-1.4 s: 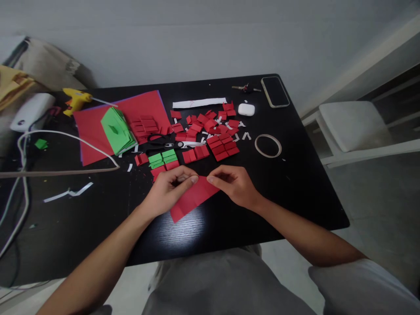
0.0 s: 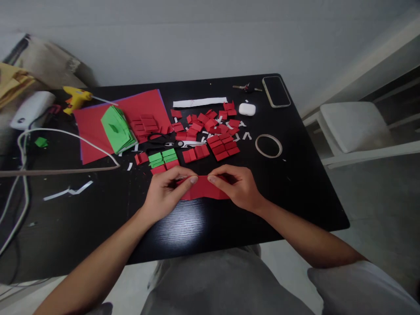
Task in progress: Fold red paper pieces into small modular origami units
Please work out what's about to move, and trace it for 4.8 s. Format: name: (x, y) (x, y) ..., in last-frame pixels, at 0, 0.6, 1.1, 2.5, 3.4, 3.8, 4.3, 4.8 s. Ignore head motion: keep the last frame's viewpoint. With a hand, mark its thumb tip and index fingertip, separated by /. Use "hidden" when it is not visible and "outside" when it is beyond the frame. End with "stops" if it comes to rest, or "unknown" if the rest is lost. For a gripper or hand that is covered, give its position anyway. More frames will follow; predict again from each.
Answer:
creased red paper strip: (202, 187) (207, 192) (209, 191) (218, 196) (202, 196) (201, 191) stops
left hand: (195, 179)/(195, 179) (196, 182)/(197, 178) (194, 180)/(194, 181) (191, 171)/(187, 184) (198, 182)/(197, 185) (193, 176)/(191, 179) (191, 175)/(189, 179) (196, 177)/(194, 180)
right hand: (208, 178)/(207, 179) (208, 179)/(208, 181) (207, 179)/(208, 181) (204, 187)/(206, 193) (205, 184)/(205, 186) (209, 178)/(211, 179) (210, 178)/(212, 179) (205, 179)/(207, 179)

